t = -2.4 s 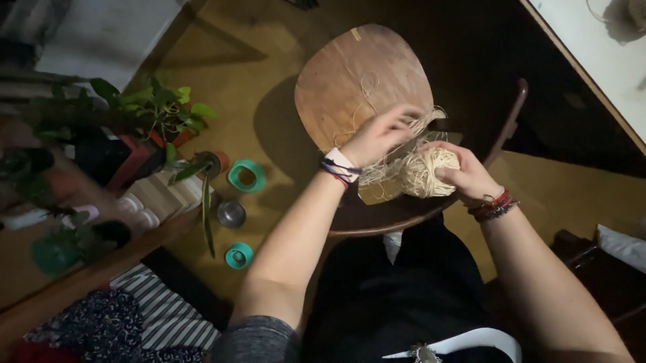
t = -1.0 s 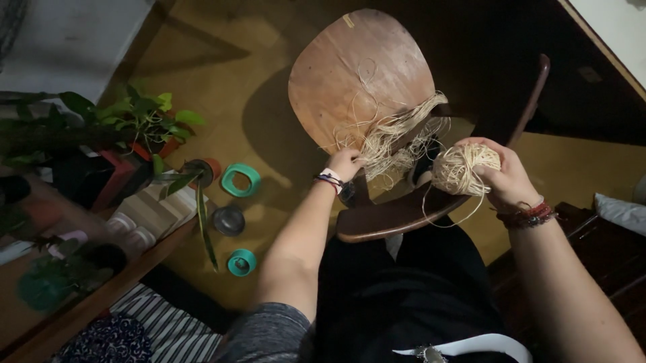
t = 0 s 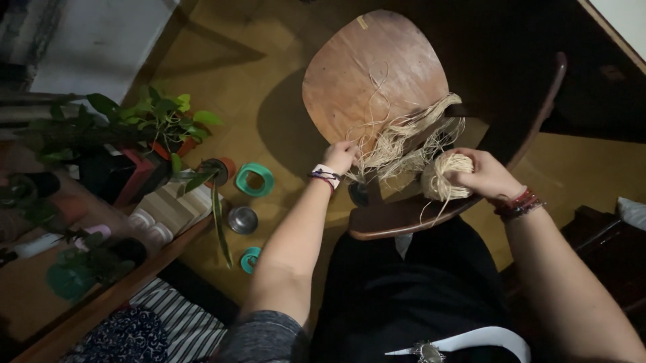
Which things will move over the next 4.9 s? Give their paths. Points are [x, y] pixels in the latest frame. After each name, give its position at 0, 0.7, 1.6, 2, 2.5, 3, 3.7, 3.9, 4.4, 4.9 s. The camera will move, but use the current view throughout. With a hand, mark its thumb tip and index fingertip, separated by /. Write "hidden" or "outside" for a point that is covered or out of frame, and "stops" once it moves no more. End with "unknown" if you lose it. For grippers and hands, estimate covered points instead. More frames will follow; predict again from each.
ball of beige twine: [447, 176] [364, 183] [363, 165] [357, 158] [390, 148] [582, 145] outside outside outside outside
tangled skein of loose twine: [402, 143] [413, 140] [421, 147] stops
left hand: [359, 147]/[362, 155] [362, 150]/[361, 151] [374, 188]/[350, 147] [363, 154]/[347, 140] [398, 167]/[382, 119] [491, 115]/[508, 120] outside [617, 60]/[615, 57] outside/[634, 132] outside
right hand: [448, 179]/[442, 162] [359, 180]/[355, 165] [356, 160]/[368, 146] [354, 160]/[367, 144] [412, 184]/[428, 106] [558, 189]/[575, 95] outside outside outside outside

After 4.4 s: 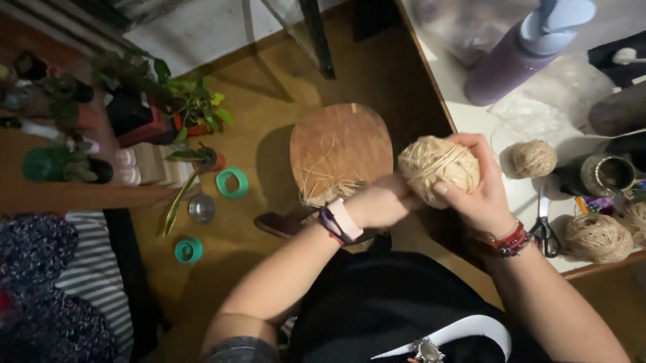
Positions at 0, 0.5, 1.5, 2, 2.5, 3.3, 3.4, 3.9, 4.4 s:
ball of beige twine: [439, 170] [463, 147] [530, 180] [462, 278] [426, 267] [417, 258] [422, 255] [404, 229] [380, 223]
tangled skein of loose twine: [331, 192] [331, 192] [331, 192] [331, 192] [331, 192] [342, 202] [342, 205] [342, 218] [342, 215]
left hand: [426, 201]/[420, 202] [439, 201]/[438, 211] [493, 222]/[482, 235] [447, 244]/[445, 251] [396, 281]/[400, 278] [385, 239]/[383, 237] [386, 235]/[385, 240] [362, 225]/[362, 216] [375, 234]/[373, 236]
right hand: [430, 185]/[448, 141] [462, 165]/[487, 125] [511, 190]/[550, 167] [469, 281]/[451, 253] [423, 271]/[442, 256] [416, 260]/[421, 238] [434, 262]/[425, 236] [402, 234]/[407, 217] [384, 220]/[376, 212]

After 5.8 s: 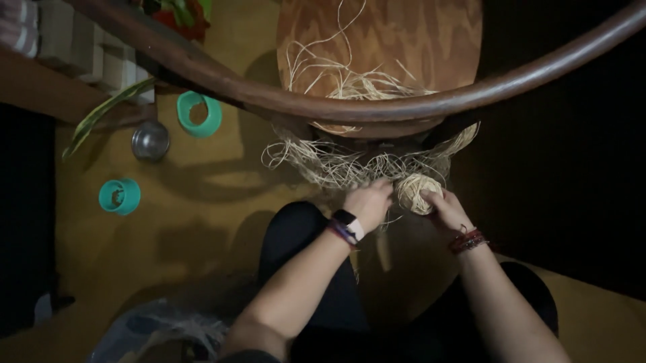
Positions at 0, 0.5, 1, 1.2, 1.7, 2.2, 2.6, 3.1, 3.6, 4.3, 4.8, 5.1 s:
ball of beige twine: [419, 194] [385, 179] [380, 194] [381, 198] [389, 208] [372, 232] [328, 220] [67, 161] outside outside outside outside
tangled skein of loose twine: [363, 164] [365, 162] [370, 174] [368, 176] [349, 179] [352, 113] stops
left hand: [390, 200]/[390, 191] [361, 174]/[354, 157] [357, 182]/[347, 171] [356, 189]/[347, 171] [345, 206]/[349, 193] [364, 262]/[374, 238] [321, 268]/[324, 274] [113, 194]/[117, 199] outside outside outside outside
right hand: [411, 192]/[412, 197] [380, 196]/[387, 163] [382, 209]/[383, 187] [379, 215]/[389, 189] [389, 224]/[391, 193] [371, 252]/[369, 208] [320, 240]/[329, 193] [41, 222]/[88, 108] outside outside outside outside

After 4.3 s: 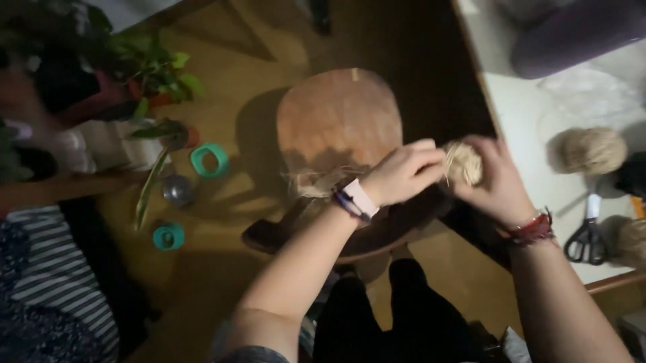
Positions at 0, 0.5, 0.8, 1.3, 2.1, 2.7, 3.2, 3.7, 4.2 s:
ball of beige twine: [460, 164] [564, 196] [497, 290] [430, 339] [309, 358] [229, 250] [314, 234] [439, 213] [499, 195]
left hand: [444, 169]/[435, 175] [518, 253]/[510, 265] [485, 241]/[486, 247] [404, 302]/[408, 303] [283, 333]/[288, 334] [226, 228]/[234, 230] [320, 176]/[317, 185] [458, 170]/[465, 166] [524, 163]/[517, 166]
right hand: [454, 185]/[464, 143] [545, 212]/[591, 185] [506, 316]/[491, 263] outside/[429, 308] outside/[303, 326] [229, 270]/[231, 206] [315, 256]/[311, 199] [431, 235]/[458, 187] [488, 213]/[511, 174]

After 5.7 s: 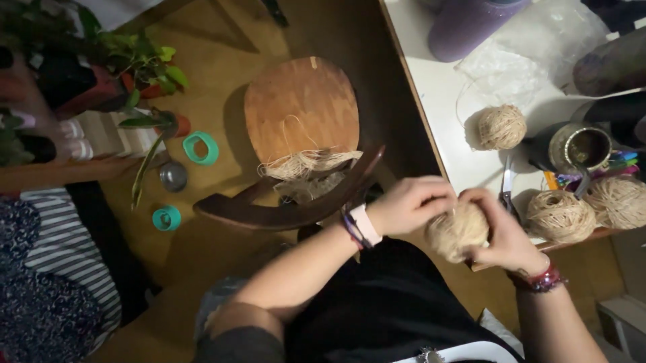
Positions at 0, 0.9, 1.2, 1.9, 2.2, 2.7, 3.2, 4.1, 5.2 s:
ball of beige twine: [457, 230] [382, 275] [319, 328] [211, 275] [206, 207] [239, 186] [306, 201] [472, 188] [337, 273]
left hand: [452, 204]/[452, 209] [359, 304]/[361, 308] [311, 299]/[314, 299] [218, 262]/[228, 258] [178, 211]/[180, 220] [215, 170]/[220, 172] [296, 152]/[297, 162] [461, 204]/[464, 208] [327, 335]/[327, 333]
right hand: [468, 251]/[462, 201] [377, 293]/[396, 257] [326, 354]/[325, 307] [220, 289]/[209, 245] [205, 228]/[197, 192] [237, 202]/[238, 164] [306, 226]/[311, 171] [467, 204]/[487, 173] [336, 281]/[345, 250]

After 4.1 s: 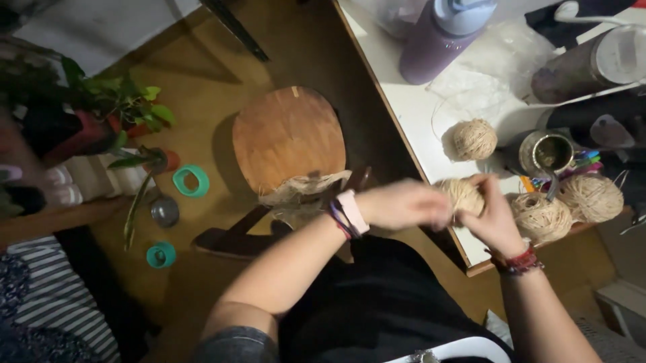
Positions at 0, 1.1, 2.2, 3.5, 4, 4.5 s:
ball of beige twine: [457, 200] [339, 295] [213, 306] [303, 170] [349, 172] [353, 189]
left hand: [448, 218]/[452, 221] [336, 360]/[335, 357] [173, 297]/[175, 304] [273, 204]/[280, 203] [327, 170]/[330, 175] [340, 166]/[343, 169]
right hand: [455, 215]/[470, 185] [339, 303]/[344, 271] [204, 316]/[201, 284] [300, 187]/[311, 146] [349, 193]/[345, 148] [361, 208]/[345, 163]

